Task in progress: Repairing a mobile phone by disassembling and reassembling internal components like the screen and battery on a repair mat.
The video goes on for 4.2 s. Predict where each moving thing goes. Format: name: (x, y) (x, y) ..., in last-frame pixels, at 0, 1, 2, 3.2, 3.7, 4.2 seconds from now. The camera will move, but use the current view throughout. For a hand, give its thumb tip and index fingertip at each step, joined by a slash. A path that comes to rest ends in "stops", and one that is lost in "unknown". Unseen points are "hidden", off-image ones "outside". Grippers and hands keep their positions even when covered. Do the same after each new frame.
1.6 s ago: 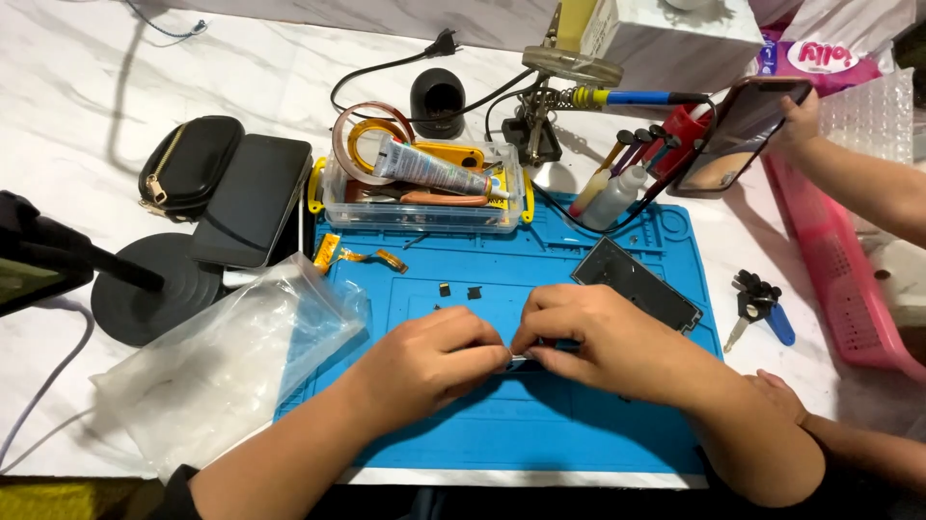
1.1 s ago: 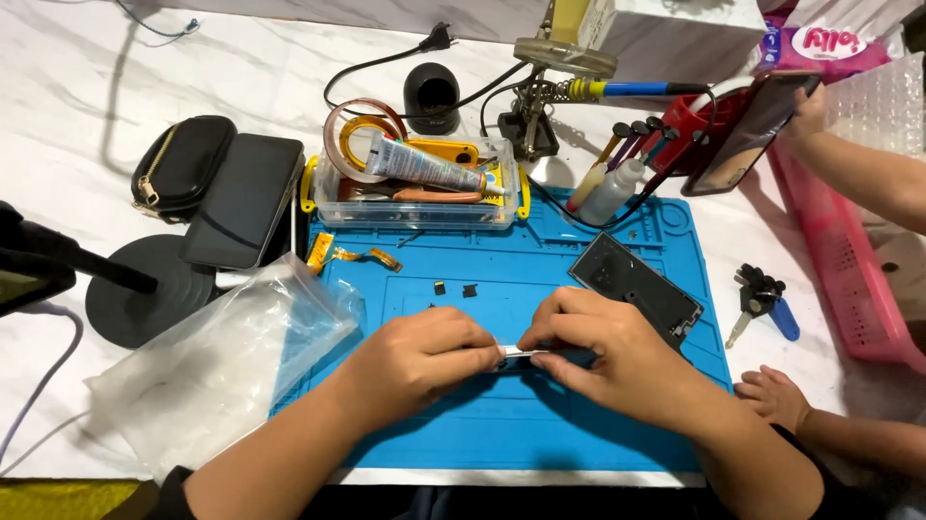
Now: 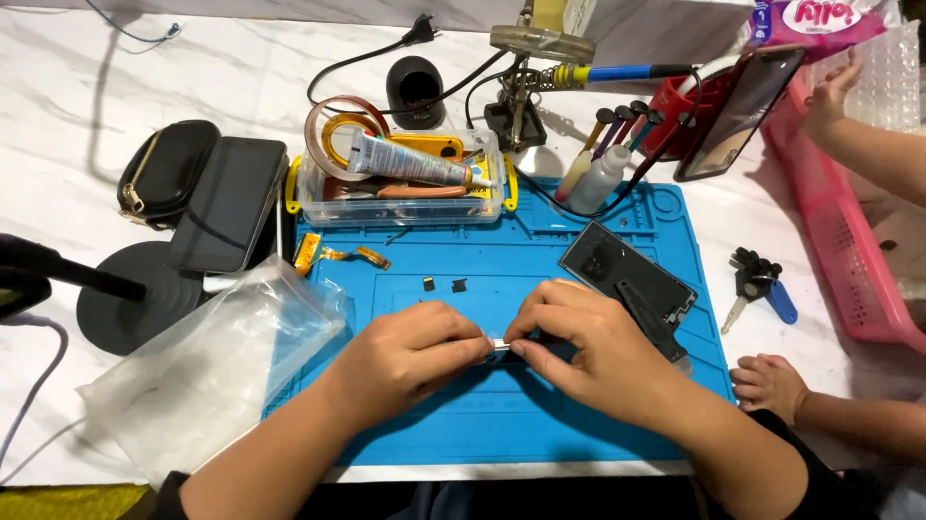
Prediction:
opened white phone body with exposed battery: (518, 351) (504, 353) (495, 372) (506, 357) stops
left hand: (476, 361)/(488, 351) (484, 353)/(488, 350) (475, 385)/(476, 362) (478, 372)/(490, 360) (488, 368)/(492, 364) (485, 353)/(487, 353)
right hand: (520, 348)/(515, 346) (506, 345)/(507, 359) (508, 384)/(511, 383) (526, 375)/(515, 370) (536, 374)/(523, 365) (529, 350)/(509, 351)

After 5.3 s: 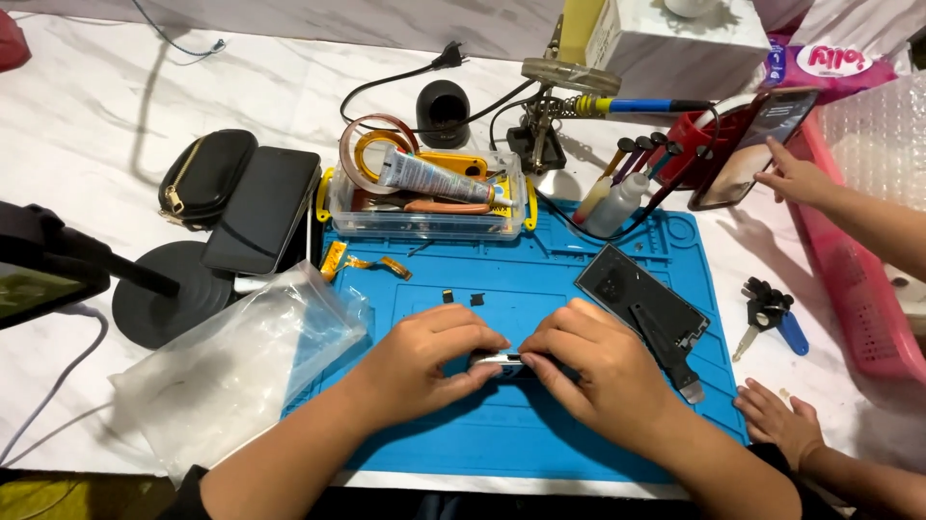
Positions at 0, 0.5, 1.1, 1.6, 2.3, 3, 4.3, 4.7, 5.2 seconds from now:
opened white phone body with exposed battery: (521, 364) (531, 365) (522, 359) (546, 339) (560, 341) (529, 381) (531, 360) stops
left hand: (493, 373)/(500, 350) (492, 379)/(506, 365) (486, 340)/(499, 345) (447, 284)/(471, 278) (459, 296)/(476, 289) (501, 441)/(504, 333) (507, 384)/(522, 364) (508, 385)/(517, 370) (501, 387)/(517, 370)
right hand: (528, 362)/(526, 356) (531, 369)/(533, 363) (530, 341)/(526, 343) (544, 298)/(542, 298) (549, 297)/(549, 297) (549, 355)/(549, 361) (551, 363)/(543, 362) stops

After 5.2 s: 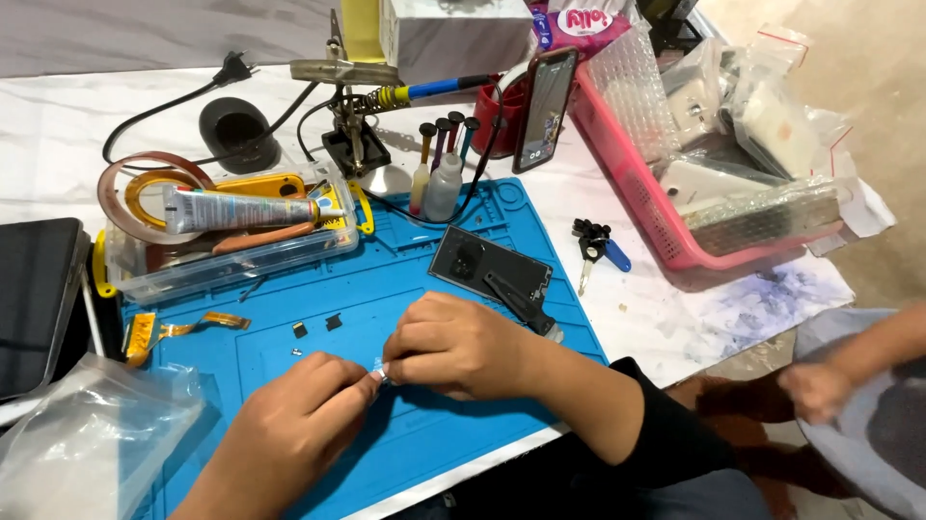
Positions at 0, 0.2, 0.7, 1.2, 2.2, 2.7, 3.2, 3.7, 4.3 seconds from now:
opened white phone body with exposed battery: (382, 376) (383, 376) (368, 379) (371, 380) (378, 393) (372, 399) (366, 411) (371, 373) (379, 381)
left hand: (366, 413)/(374, 391) (365, 415)/(371, 398) (338, 399)/(337, 398) (348, 402)/(348, 396) (360, 422)/(364, 403) (288, 409)/(310, 374) (230, 353)/(242, 346) (263, 336)/(263, 342) (200, 256)/(203, 242)
right hand: (399, 375)/(398, 375) (391, 375)/(393, 369) (409, 366)/(419, 372) (408, 375)/(410, 375) (402, 389)/(391, 399) (378, 384)/(381, 404) (380, 406)/(378, 427) (384, 348)/(369, 365) (404, 376)/(372, 383)

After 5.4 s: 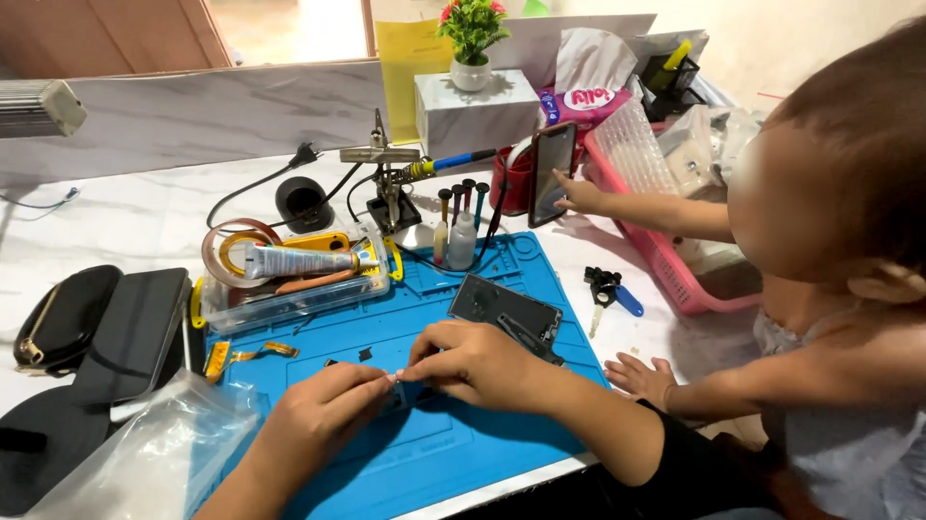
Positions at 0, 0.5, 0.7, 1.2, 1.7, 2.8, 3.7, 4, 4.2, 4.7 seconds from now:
opened white phone body with exposed battery: (408, 387) (427, 378) (429, 381) (434, 372) (435, 366) (437, 372) stops
right hand: (430, 385)/(409, 381) (593, 108)/(584, 89) (603, 115)/(593, 105) (563, 129)/(557, 136) (578, 144)/(573, 147) (548, 122)/(557, 126) (582, 127)/(576, 131) (590, 135)/(595, 144) (594, 151)/(599, 152) (585, 147)/(606, 161)

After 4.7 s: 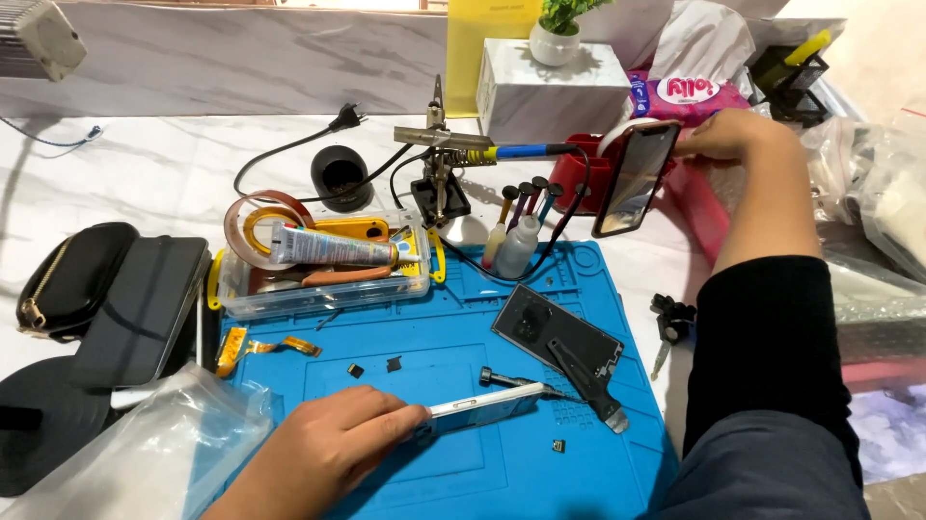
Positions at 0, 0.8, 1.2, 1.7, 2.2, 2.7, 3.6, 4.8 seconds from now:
opened white phone body with exposed battery: (472, 407) (469, 407) (472, 405) (469, 405) (471, 405) (475, 408) (450, 418) (484, 412)
left hand: (402, 441)/(424, 416) (397, 443)/(423, 417) (396, 444)/(422, 415) (397, 443)/(422, 414) (399, 441)/(425, 414) (401, 441)/(421, 418) (392, 442)/(412, 422) (401, 453)/(414, 445)
right hand: (669, 149)/(691, 169) (658, 148)/(679, 156) (670, 140)/(685, 150) (659, 154)/(680, 158) (683, 162)/(687, 159) (760, 111)/(767, 117) (437, 412)/(443, 401) (452, 429)/(435, 378)

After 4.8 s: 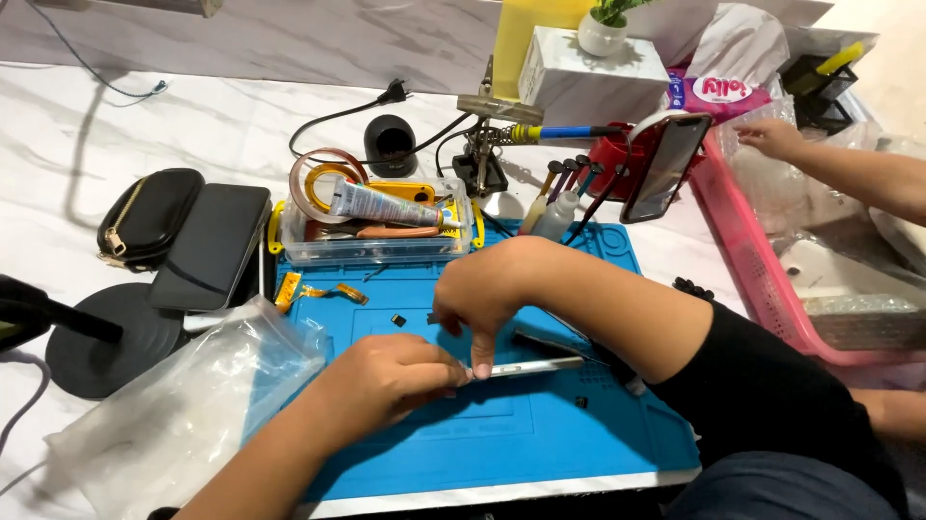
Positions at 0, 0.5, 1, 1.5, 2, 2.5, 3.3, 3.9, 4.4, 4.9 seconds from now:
opened white phone body with exposed battery: (515, 371) (506, 371) (477, 365) (476, 377) (486, 426) stops
phone back cover, black inside and white outside with ring holder: (585, 304) (585, 304) (585, 304) (584, 308) (582, 285) (580, 274) (636, 300) (641, 306) stops
left hand: (444, 395)/(457, 388) (435, 391)/(453, 382) (443, 374)/(455, 353) (430, 357)/(444, 341) (447, 391)/(451, 389) (348, 319)/(357, 305) (386, 324)/(386, 324) (401, 332)/(409, 328) (411, 343)/(413, 329) (414, 346)/(413, 333)
right hand: (489, 379)/(470, 337) (458, 331)/(464, 323) (473, 387)/(472, 349) (591, 325)/(602, 280) (586, 283)/(588, 270) (603, 266)/(605, 255) (634, 255)/(582, 259) (663, 270)/(583, 265) (665, 276)/(580, 269) (656, 275)/(577, 271)

